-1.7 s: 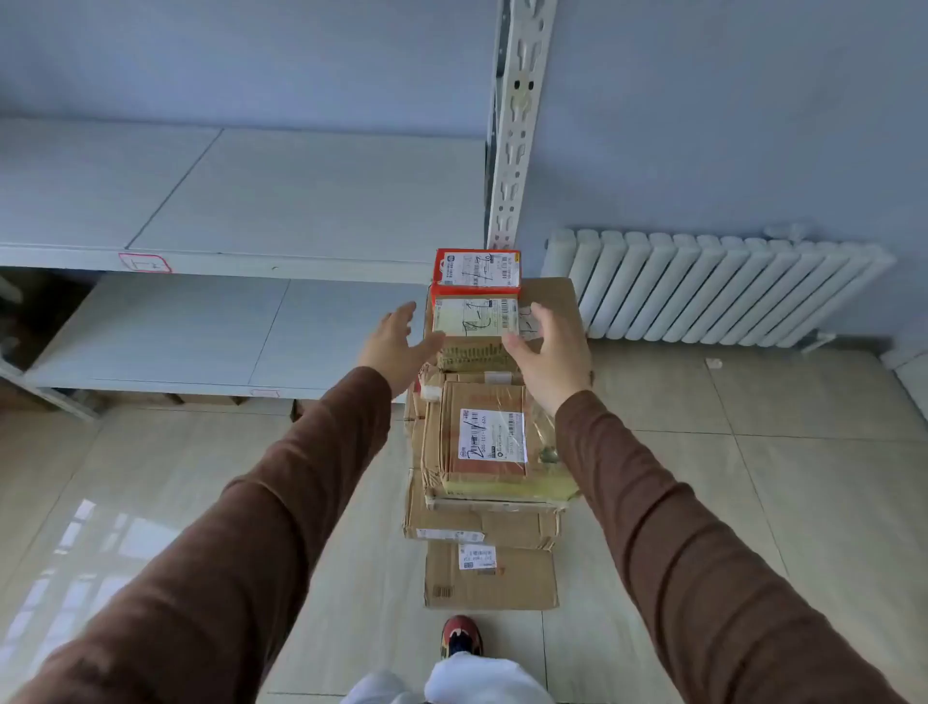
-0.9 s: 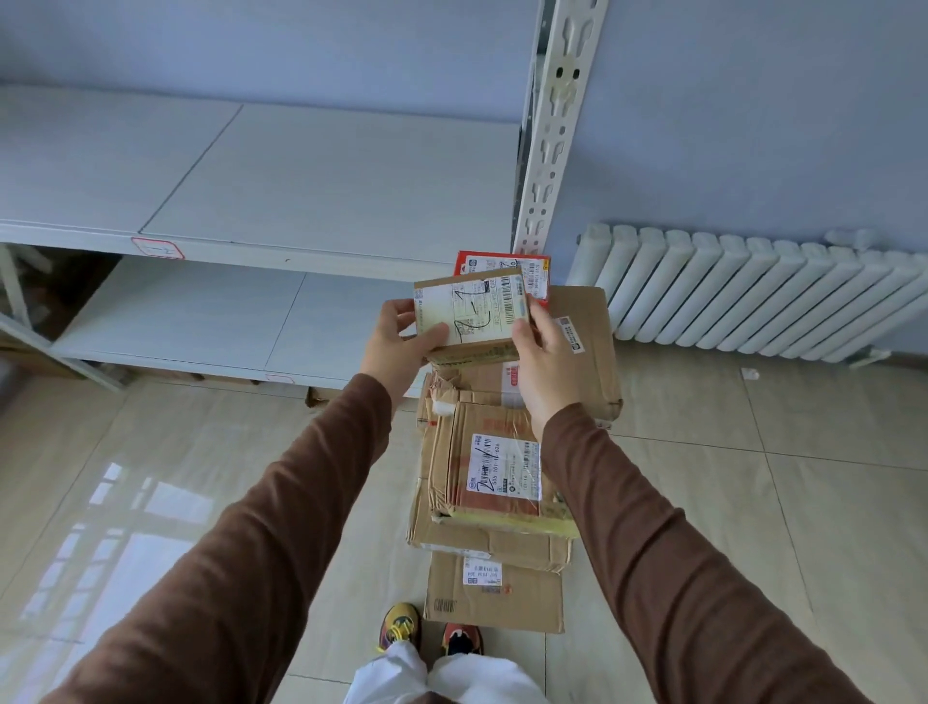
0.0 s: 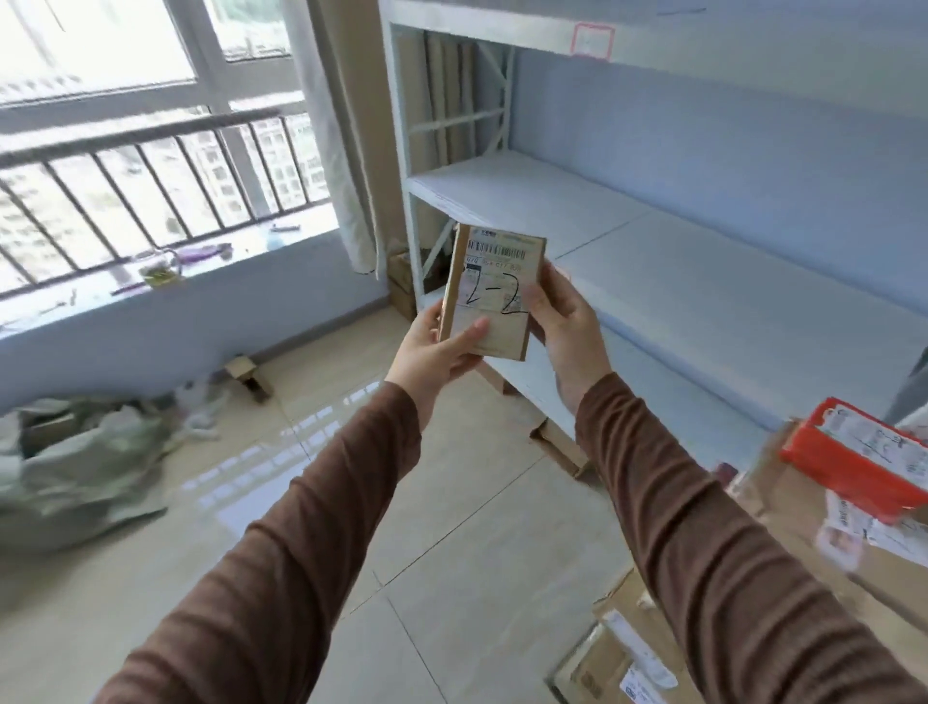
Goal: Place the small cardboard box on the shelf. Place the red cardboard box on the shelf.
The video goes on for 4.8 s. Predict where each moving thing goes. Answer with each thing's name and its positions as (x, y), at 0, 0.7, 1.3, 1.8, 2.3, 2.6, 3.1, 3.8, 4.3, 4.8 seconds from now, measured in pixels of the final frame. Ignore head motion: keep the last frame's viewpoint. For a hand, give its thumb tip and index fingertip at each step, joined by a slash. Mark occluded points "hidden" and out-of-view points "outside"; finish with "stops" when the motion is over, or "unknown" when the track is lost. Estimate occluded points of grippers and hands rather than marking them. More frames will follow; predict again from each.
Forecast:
small cardboard box marked 2-2: (492, 292) outside hidden hidden hidden hidden hidden hidden hidden hidden
left hand: (490, 324)/(471, 304) outside unknown
right hand: (524, 284)/(526, 263) outside unknown

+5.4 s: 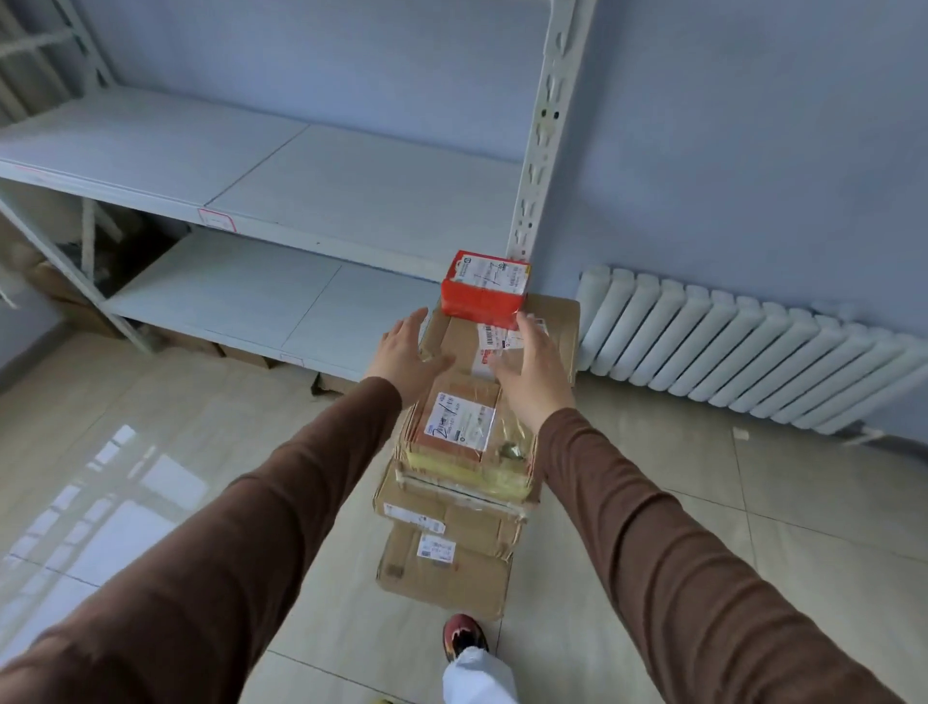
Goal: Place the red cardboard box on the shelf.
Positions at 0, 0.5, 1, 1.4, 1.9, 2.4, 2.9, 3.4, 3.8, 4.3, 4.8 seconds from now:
red cardboard box: (486, 287) (485, 287) (419, 245) (44, 275) hidden hidden hidden hidden hidden hidden hidden
left hand: (452, 351)/(423, 308) (459, 282)/(438, 278) (379, 256)/(377, 261) outside unknown
right hand: (491, 353)/(523, 311) (516, 289)/(519, 286) (459, 258)/(461, 249) (146, 326)/(155, 291) unknown

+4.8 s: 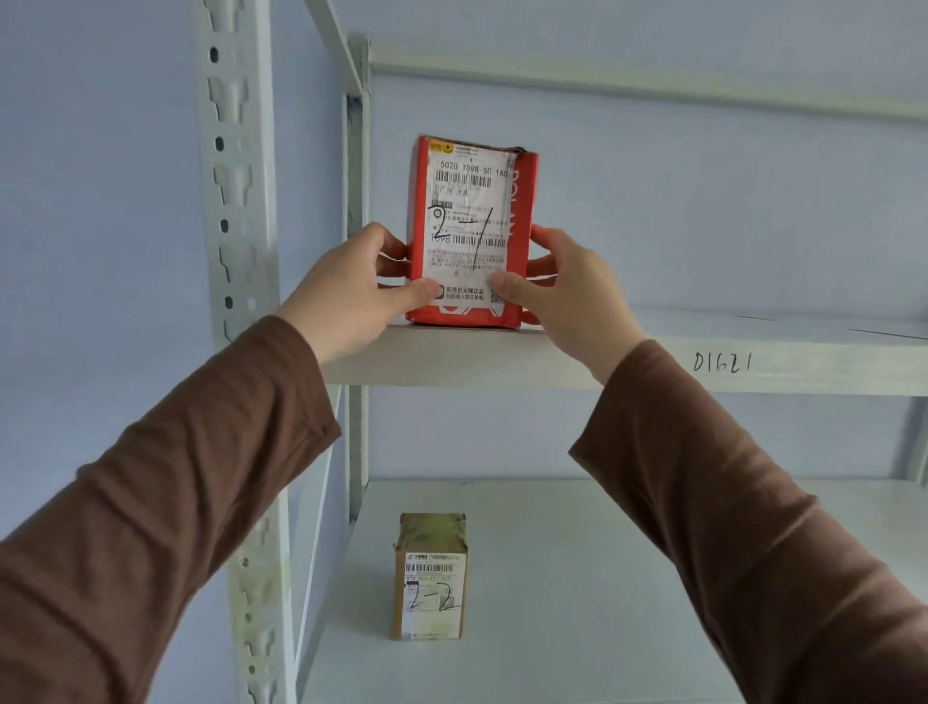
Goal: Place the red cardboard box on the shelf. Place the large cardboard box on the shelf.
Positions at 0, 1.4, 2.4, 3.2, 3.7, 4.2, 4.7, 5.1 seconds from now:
left hand: (441, 283)/(412, 257) (457, 274)/(406, 178) unknown
right hand: (491, 271)/(515, 229) (511, 272)/(565, 219) unknown

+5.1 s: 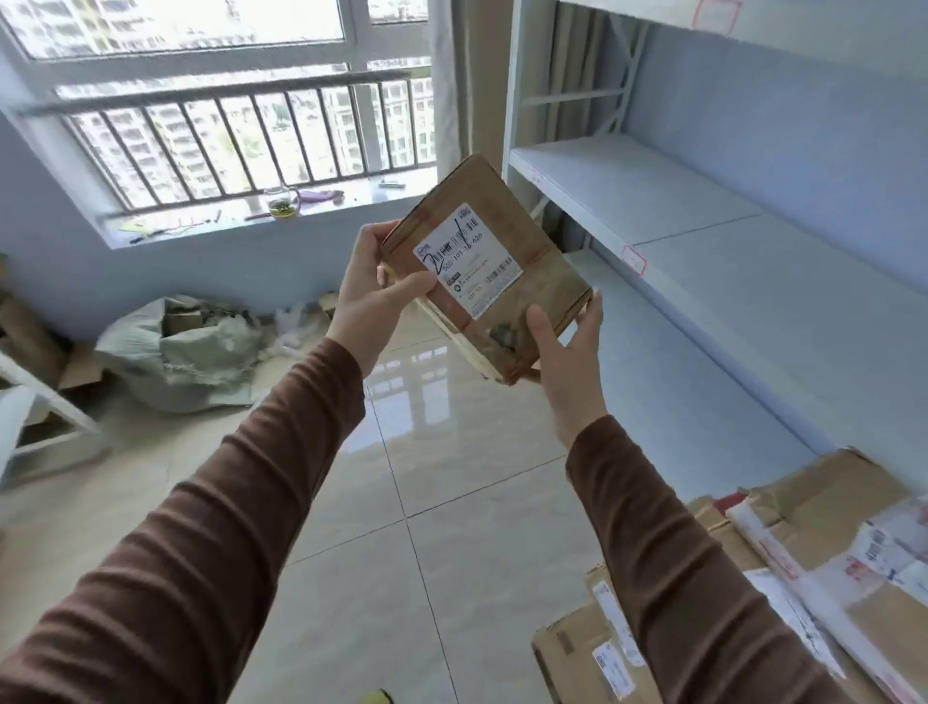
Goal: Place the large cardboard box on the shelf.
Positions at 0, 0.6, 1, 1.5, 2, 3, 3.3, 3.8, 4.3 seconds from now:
brown cardboard box with yellowish tape: (484, 270) (101, 196) outside outside hidden hidden hidden hidden hidden
left hand: (431, 283)/(413, 248) (60, 214)/(4, 180) outside outside unknown
right hand: (534, 305)/(593, 286) (231, 240)/(268, 236) (13, 226)/(52, 203) outside unknown

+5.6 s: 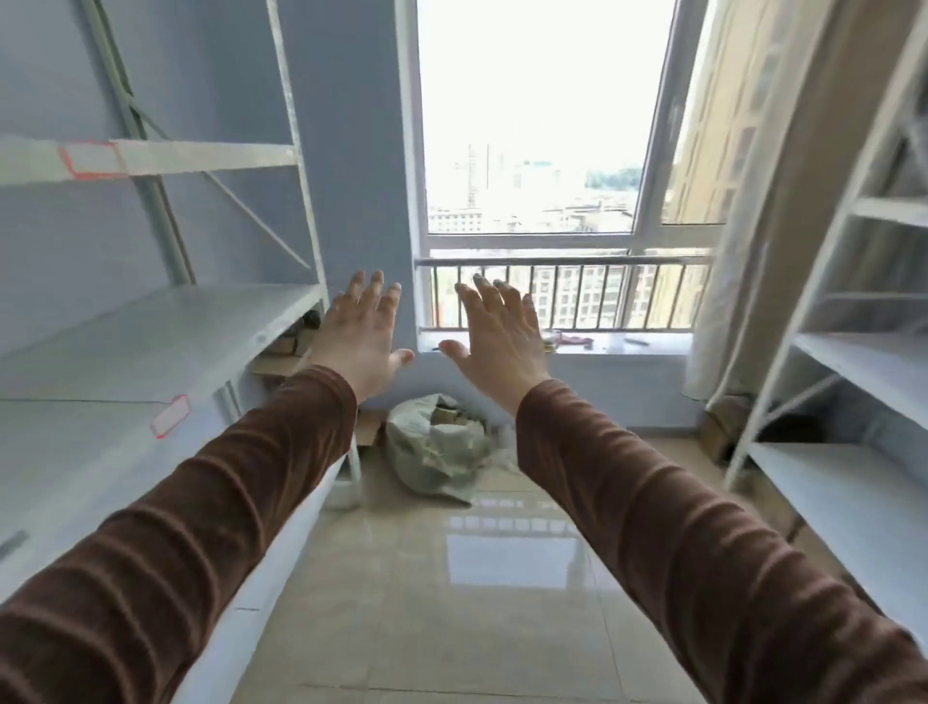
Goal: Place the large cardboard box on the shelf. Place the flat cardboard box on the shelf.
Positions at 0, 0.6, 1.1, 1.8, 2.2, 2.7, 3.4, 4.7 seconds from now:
wide flat cardboard box with red-and-white tape: hidden outside outside outside outside outside outside (399, 182)
left hand: (412, 343)/(391, 276) outside outside outside outside outside (869, 362)/(835, 323) (347, 260)/(309, 270)
right hand: (443, 338)/(462, 279) outside outside outside outside outside outside (470, 200)/(503, 194)

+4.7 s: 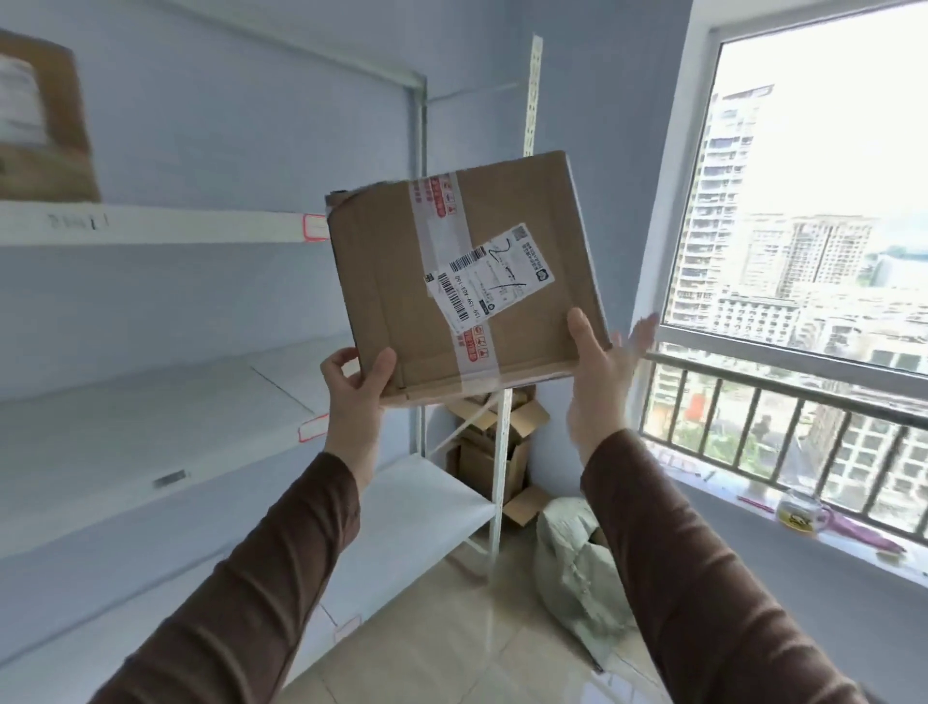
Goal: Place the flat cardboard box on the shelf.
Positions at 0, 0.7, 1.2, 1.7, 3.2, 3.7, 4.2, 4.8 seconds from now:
wide flat cardboard box with red-and-white tape: (464, 279) (308, 123) (259, 76) (232, 103) (210, 115) stops
left hand: (391, 349)/(365, 348) (222, 193)/(158, 183) (215, 154)/(173, 114) (204, 178)/(147, 142) (183, 177)/(115, 146) (181, 180)/(130, 159) (194, 167)/(120, 96) (339, 282)/(322, 220)
right hand: (567, 311)/(645, 308) (335, 222)/(352, 215) (326, 159)/(335, 155) (292, 177)/(300, 162) (272, 180)/(289, 179) (276, 181)/(289, 180) (284, 171)/(313, 150) (357, 287)/(379, 239)

